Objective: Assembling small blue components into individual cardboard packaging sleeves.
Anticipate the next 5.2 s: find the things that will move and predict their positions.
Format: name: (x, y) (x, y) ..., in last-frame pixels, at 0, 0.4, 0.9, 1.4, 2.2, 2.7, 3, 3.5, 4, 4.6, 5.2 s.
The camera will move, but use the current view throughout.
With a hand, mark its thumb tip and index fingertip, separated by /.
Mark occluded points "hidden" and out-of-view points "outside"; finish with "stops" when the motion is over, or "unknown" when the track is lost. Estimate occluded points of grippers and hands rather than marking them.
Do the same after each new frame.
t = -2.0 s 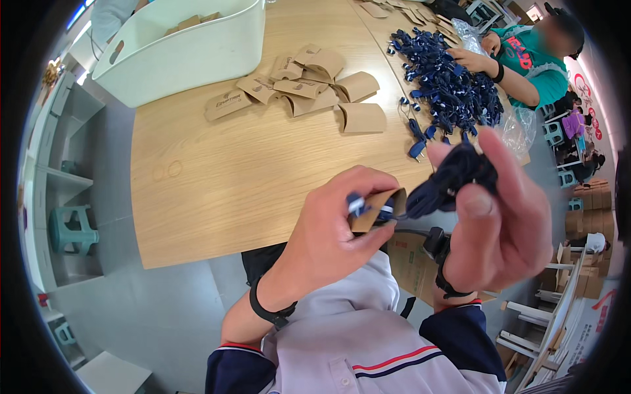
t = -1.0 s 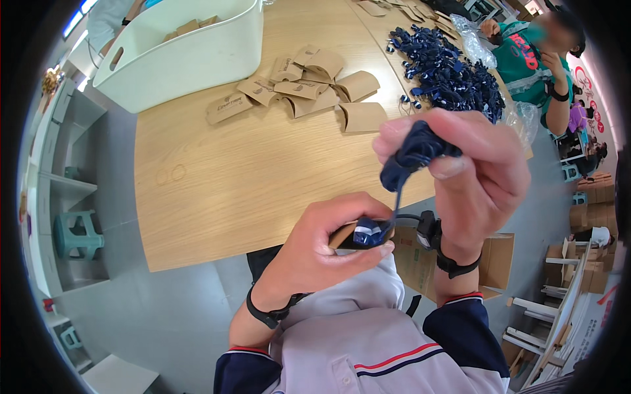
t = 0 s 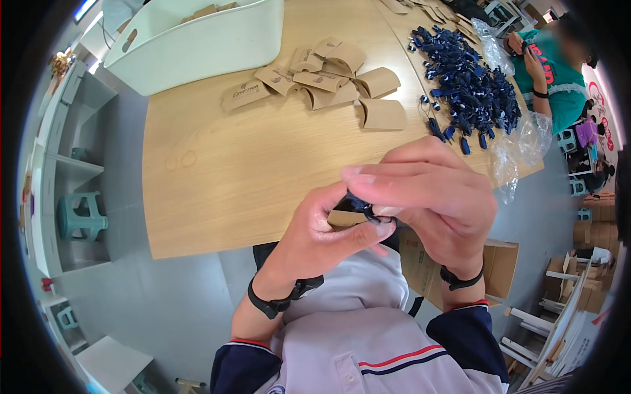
navy blue bundled earphones: (360, 204) (351, 213) (341, 192) (346, 213) (384, 183) (401, 174) (435, 144) (470, 131) (432, 210) (359, 200) (342, 194)
brown cardboard sleeve: (349, 217) (345, 224) (338, 206) (332, 222) (327, 189) (340, 192) (341, 179) (365, 213) (358, 199) (357, 232) (343, 218)
left hand: (384, 224)/(390, 194) (375, 234)/(385, 205) (364, 221)/(372, 199) (356, 232)/(366, 216) (365, 186)/(357, 168) (378, 194)/(369, 175) (371, 190)/(363, 161) (386, 216)/(383, 197) (390, 207)/(381, 191) (387, 244)/(387, 217) (381, 221)/(381, 203)
right hand: (383, 202)/(364, 183) (367, 220)/(354, 201) (365, 202)/(347, 182) (356, 223)/(344, 201) (392, 192)/(385, 151) (413, 175)/(409, 149) (440, 149)/(444, 120) (488, 158)/(503, 112) (442, 217)/(463, 183) (399, 176)/(368, 169) (375, 191)/(352, 190)

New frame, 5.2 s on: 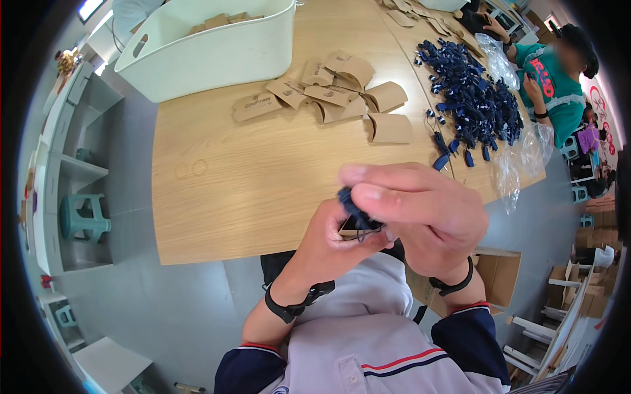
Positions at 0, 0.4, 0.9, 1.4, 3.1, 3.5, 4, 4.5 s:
navy blue bundled earphones: (357, 209) (361, 169) (347, 212) hidden hidden hidden hidden hidden
brown cardboard sleeve: (353, 230) (358, 228) (348, 224) (342, 236) (393, 233) (384, 221) (394, 212) (384, 211)
left hand: (389, 233)/(390, 216) (393, 239)/(390, 217) (381, 230)/(385, 209) (359, 244)/(369, 232) (373, 250)/(370, 227) (375, 217)/(359, 210) (384, 241)/(370, 217) (372, 230)/(363, 212)
right hand: (386, 206)/(367, 206) (383, 191)/(373, 173) (377, 213)/(357, 197) (366, 240)/(343, 226) (362, 258)/(346, 234) (345, 226)/(350, 196) (353, 237)/(354, 207) (351, 236)/(349, 211)

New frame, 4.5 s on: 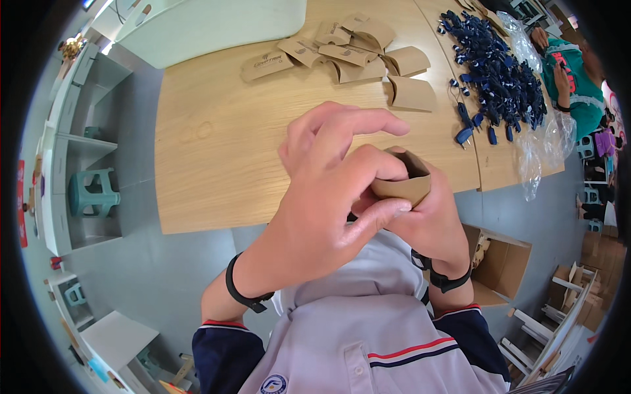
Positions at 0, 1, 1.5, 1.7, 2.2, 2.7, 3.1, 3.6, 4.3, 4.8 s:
brown cardboard sleeve: (405, 179) (416, 157) (427, 177) (433, 158) (427, 164) (394, 206) (399, 153) (401, 137) (410, 252) (437, 235)
left hand: (390, 200)/(382, 178) (408, 159)/(393, 163) (441, 166)/(363, 59) (414, 200)/(424, 192) (400, 184)/(424, 187) (349, 210)/(393, 165) (363, 159)/(376, 151) (381, 161)/(393, 143) (393, 226)/(414, 215) (404, 231)/(421, 197)
right hand: (365, 206)/(365, 177) (378, 163)/(385, 138) (385, 207)/(384, 176) (406, 185)/(399, 130) (402, 182)/(404, 128) (416, 203)/(413, 184) (404, 196)/(415, 179) (405, 185)/(416, 163) (379, 275)/(369, 247) (459, 278)/(406, 256)

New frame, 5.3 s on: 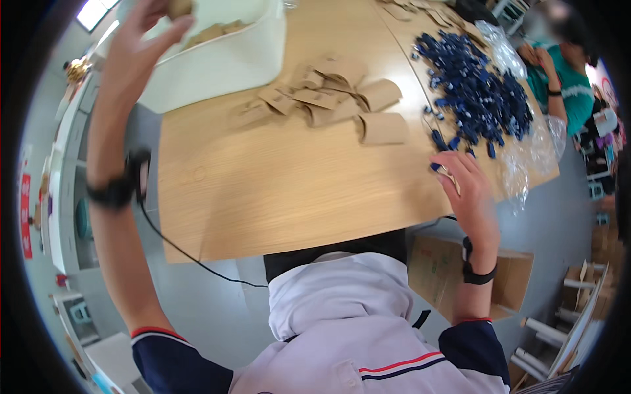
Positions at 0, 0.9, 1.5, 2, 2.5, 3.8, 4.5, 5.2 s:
navy blue bundled earphones: (438, 158) (456, 182) (429, 184) (491, 171) (533, 188) hidden hidden hidden
brown cardboard sleeve: (382, 128) (382, 128) (382, 128) (395, 132) (425, 214) (370, 236) (394, 168) (388, 204)
left hand: (183, 20)/outside (325, 219)/(337, 143) (407, 182)/(414, 193) (380, 136)/(388, 116) (435, 233)/(440, 213) (385, 249)/(392, 238) (377, 214)/(357, 153) (370, 263)/(378, 259)
right hand: (444, 177)/(437, 159) (498, 170)/(501, 156) (424, 199)/(424, 176) (499, 175)/(501, 155) (570, 223)/(574, 155) (389, 242)/(379, 224) (385, 214)/(397, 194) (384, 242)/(364, 181)

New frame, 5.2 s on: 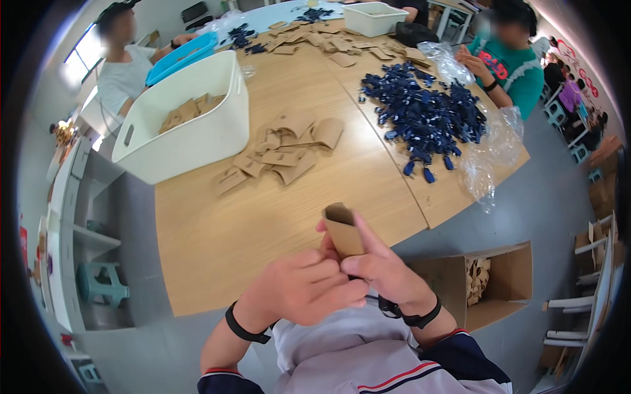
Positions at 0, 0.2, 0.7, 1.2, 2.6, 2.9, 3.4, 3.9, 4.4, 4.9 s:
brown cardboard sleeve: (343, 231) (346, 253) (339, 244) (343, 235) (331, 227) (324, 221) (371, 266) (374, 293) (202, 109) hidden
navy blue bundled earphones: (408, 168) (408, 168) (408, 168) (408, 168) (408, 168) (408, 168) (408, 168) (408, 168) (408, 168) (431, 150)
left hand: (343, 286)/(349, 281) (338, 273)/(336, 258) (333, 242)/(327, 241) (341, 259)/(322, 231) (321, 245)/(324, 234) (331, 247)/(325, 232) (356, 264)/(366, 261) (370, 298)/(376, 285) (224, 136)/(195, 80) (268, 185)/(262, 116)
right hand: (343, 262)/(321, 217) (346, 273)/(315, 243) (320, 254)/(321, 231) (330, 262)/(322, 234) (328, 270)/(326, 238) (350, 262)/(340, 235) (359, 283)/(360, 266) (387, 334)/(354, 312) (398, 204)/(405, 173) (436, 150)/(438, 141)

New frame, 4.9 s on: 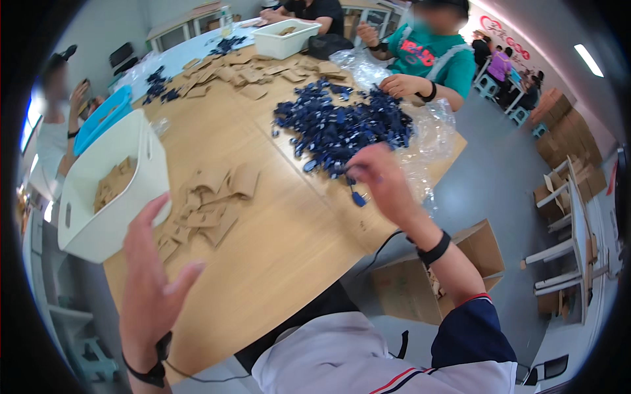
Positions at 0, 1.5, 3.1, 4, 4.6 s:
navy blue bundled earphones: (351, 177) (297, 222) (248, 321) hidden hidden
brown cardboard sleeve: (166, 249) (174, 241) (268, 320) (256, 303) (267, 280)
left hand: (189, 265)/(164, 199) (185, 248)/(170, 237) (289, 317)/(294, 310) (238, 290)/(264, 275) (257, 321)/(254, 304)
right hand: (357, 175)/(356, 166) (303, 219)/(286, 207) (278, 322)/(247, 320) (272, 324)/(257, 303) (274, 318)/(264, 306)

